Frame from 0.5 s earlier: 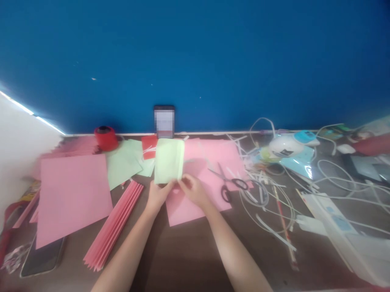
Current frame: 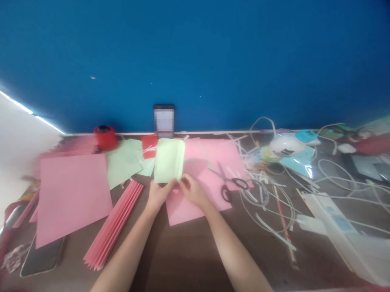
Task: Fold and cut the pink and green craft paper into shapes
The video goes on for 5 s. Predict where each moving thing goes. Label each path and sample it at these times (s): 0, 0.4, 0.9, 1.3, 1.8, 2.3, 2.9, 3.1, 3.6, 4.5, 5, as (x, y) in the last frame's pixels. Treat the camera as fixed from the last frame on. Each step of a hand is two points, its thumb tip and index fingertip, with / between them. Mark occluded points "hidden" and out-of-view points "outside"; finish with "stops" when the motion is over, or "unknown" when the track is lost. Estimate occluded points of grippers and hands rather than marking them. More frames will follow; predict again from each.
left hand: (175, 180)/(175, 180) (174, 179)/(175, 179) (175, 180)/(176, 181) (176, 180)/(176, 179) (176, 181)/(176, 178) (170, 179)/(167, 171) (172, 181)/(167, 173) (172, 181)/(167, 173) (173, 181)/(168, 172) (173, 183)/(169, 172) (173, 183)/(169, 174)

